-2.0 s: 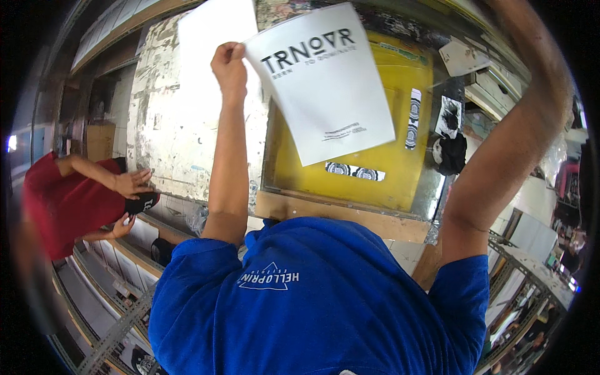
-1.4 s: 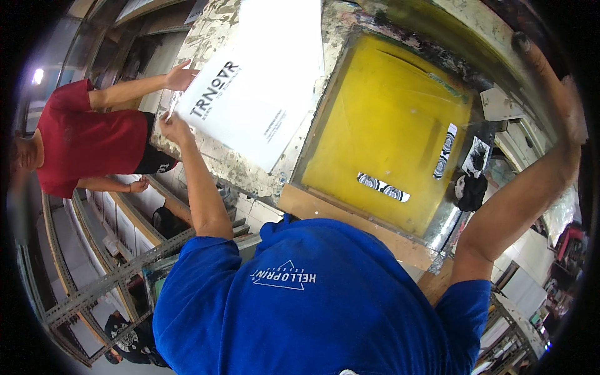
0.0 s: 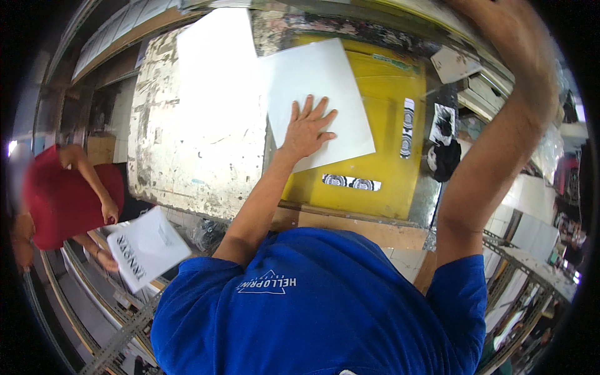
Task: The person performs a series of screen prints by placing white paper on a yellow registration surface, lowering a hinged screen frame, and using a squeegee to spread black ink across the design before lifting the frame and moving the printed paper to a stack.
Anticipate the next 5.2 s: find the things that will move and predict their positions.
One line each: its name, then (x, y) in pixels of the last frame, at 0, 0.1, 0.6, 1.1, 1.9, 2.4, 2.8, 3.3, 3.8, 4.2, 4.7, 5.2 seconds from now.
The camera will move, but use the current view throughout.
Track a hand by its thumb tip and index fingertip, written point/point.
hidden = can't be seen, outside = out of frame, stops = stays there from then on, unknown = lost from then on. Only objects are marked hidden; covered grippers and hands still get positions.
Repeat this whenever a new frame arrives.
white paper sheet: (315, 103) (342, 107) (356, 116) (362, 116) (358, 121) (341, 183) stops
red hinged screen frame: (394, 13) (405, 21) (410, 31) (409, 39) (361, 65) (357, 105) (356, 111) (353, 106) (352, 107) (357, 105) (359, 101) (367, 1)
ink-stained red squeegee: hidden hidden hidden hidden hidden (366, 140) (358, 168) (365, 97) (368, 37) (370, 71) (366, 159) outside
left hand: (333, 136)/(334, 113) (355, 142)/(361, 119) (363, 156)/(373, 134) (369, 159)/(379, 136) (327, 153)/(322, 112) (298, 172)/(255, 122) (298, 190)/(277, 157) (300, 193)/(277, 162) (301, 195)/(276, 164) (301, 196)/(274, 164) (294, 176)/(250, 141) (303, 50)/(292, 38)
right hand: outside outside outside outside (402, 73)/(416, 7) (387, 158)/(380, 120) (350, 172)/(342, 144) (358, 104)/(351, 75) (361, 42)/(352, 19) (360, 74)/(347, 57) (366, 181)/(358, 144) (408, 25)/outside

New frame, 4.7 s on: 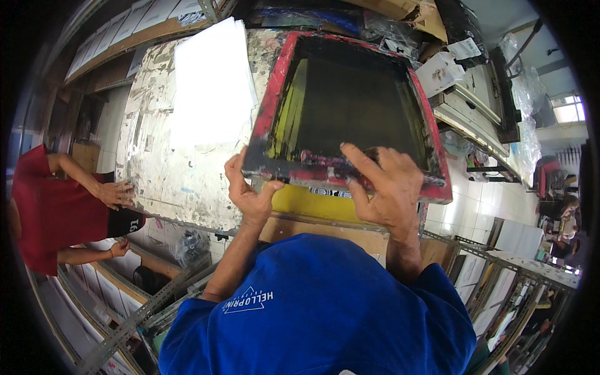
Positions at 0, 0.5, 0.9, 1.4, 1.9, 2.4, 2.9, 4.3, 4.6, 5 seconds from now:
white paper sheet: (333, 182) (333, 182) (349, 125) (337, 108) (206, 146) (178, 155) stops
white paper sheet: hidden hidden hidden hidden hidden (214, 80) (230, 85) (343, 130) stops
red hinged screen frame: (347, 112) (364, 28) (377, 21) (353, 13) (342, 20) (343, 18) (337, 16) (396, 57) (376, 66) (351, 78)
ink-stained red squeegee: (354, 161) (394, 10) (398, 6) outside outside outside outside hidden hidden hidden
left hand: (286, 182)/(245, 148) (295, 69)/(285, 58) (308, 76)/(306, 71) (260, 79)/(260, 79) (145, 162)/(145, 162) (238, 96)/(230, 90) (267, 110)/(264, 109) (350, 175)/(357, 154) (347, 158)/(343, 125) (320, 162)/(309, 121)
right hand: (354, 182)/(347, 147) (393, 45)/outside (399, 37)/outside (394, 20)/outside (403, 26)/outside (402, 27)/outside (401, 24)/outside (391, 21)/outside unknown

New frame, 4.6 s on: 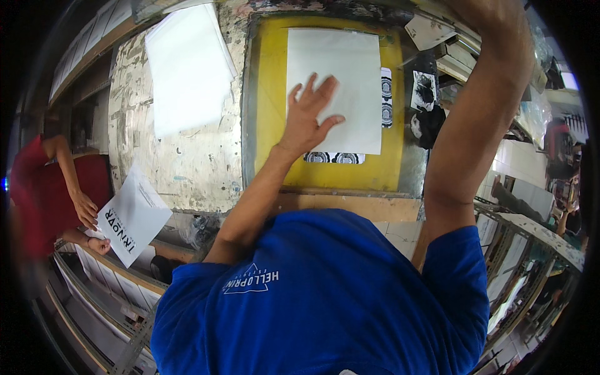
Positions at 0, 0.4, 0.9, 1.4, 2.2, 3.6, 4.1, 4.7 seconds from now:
white paper sheet: (334, 91) (333, 93) (333, 92) hidden hidden hidden (359, 64) (334, 54)
red hinged screen frame: (342, 4) (312, 25) (314, 20) (328, 82) (329, 80) (329, 67) outside outside
ink-stained red squeegee: hidden hidden hidden (332, 129) (341, 60) (331, 94) hidden hidden
left hand: (340, 120)/(331, 84) (312, 126)/(294, 84) (307, 135)/(297, 92) (277, 166)/(236, 130) (281, 177)/(257, 149) (252, 141)/(205, 113) (279, 25)/(268, 16) (268, 36)/(266, 36)

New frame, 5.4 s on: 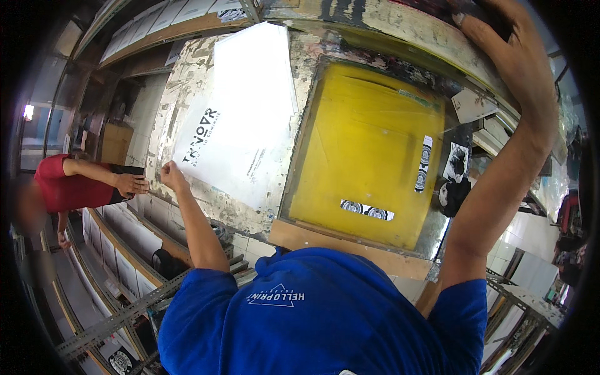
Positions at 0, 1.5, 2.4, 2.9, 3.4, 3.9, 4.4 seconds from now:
white paper sheet: (232, 152) (264, 165) (264, 165) (264, 165) (264, 165) hidden hidden
white paper sheet: hidden (373, 137) (383, 150) hidden hidden hidden hidden
red hinged screen frame: (403, 28) (435, 72) (440, 95) (387, 140) (380, 140) (374, 136) (375, 141)
ink-stained red squeegee: (459, 9) hidden hidden (383, 174) (377, 188) (395, 100) (398, 65)
left hand: (171, 161)/(170, 162) (378, 183)/(388, 160) (386, 196)/(396, 173) (317, 197)/(282, 150) (312, 212)/(298, 182) (313, 217)/(298, 186) (315, 220)/(297, 186)
right hand: (466, 29)/outside (468, 23)/outside (462, 48)/(448, 4) (393, 186)/(390, 152) (368, 195)/(362, 164) (390, 105)/(382, 76) (391, 67)/(385, 49)

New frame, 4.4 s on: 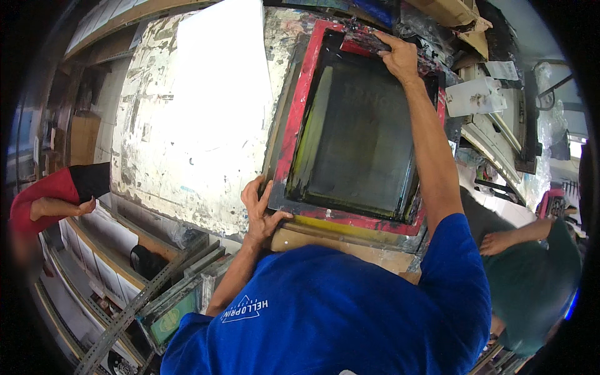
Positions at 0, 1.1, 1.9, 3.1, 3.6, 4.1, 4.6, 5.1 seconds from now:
white paper sheet: hidden (401, 199) (378, 146) (128, 291) stops
white paper sheet: hidden hidden hidden (222, 65) (260, 86) (354, 125) (362, 139) (372, 147)
red hinged screen frame: (358, 131) (425, 104) (480, 80) (445, 43) (455, 55) (468, 84) (477, 112) (423, 137)
ink-stained red squeegee: (389, 49) (466, 92) hidden (527, 33) hidden hidden hidden hidden
left hand: (293, 216)/(273, 181) (273, 86)/(228, 61) (334, 66)/(328, 66) (254, 92)/(245, 85) (280, 104)/(277, 99) (357, 169)/(368, 143) (365, 186)/(378, 160) (372, 183)/(378, 142)
right hand: (381, 50)/(376, 30) (487, 127)/(496, 61) unknown

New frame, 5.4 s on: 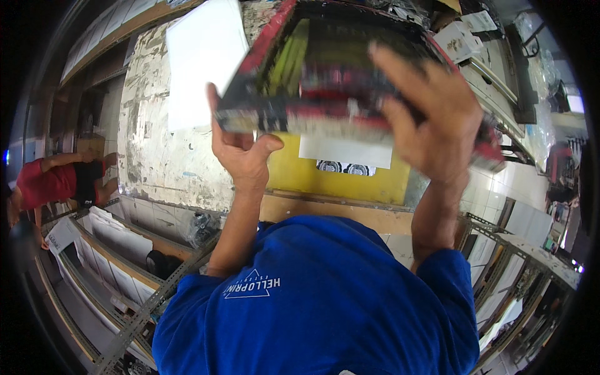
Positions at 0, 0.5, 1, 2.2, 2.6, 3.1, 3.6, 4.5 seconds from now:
white paper sheet: (345, 150) (345, 150) (345, 150) (345, 150) (345, 150) (345, 150) (348, 90) (181, 126)
red hinged screen frame: (356, 70) (349, 94) (343, 91) (346, 94) (353, 58) outside outside outside
ink-stained red squeegee: (366, 82) (352, 153) (359, 74) (363, 94) (367, 47) hidden hidden outside
left hand: (288, 143)/(216, 92) (289, 180)/(267, 147) (291, 183)/(269, 152) (289, 178)/(254, 147) (254, 98)/(200, 74) (309, 41)/(301, 31) (296, 37)/(292, 37) (127, 152)/(121, 158)
right hand: (391, 97)/(377, 51) (345, 160)/(332, 131) (355, 80)/(342, 50) (378, 101)/(367, 59) (408, 81)/(390, 23) outside unknown

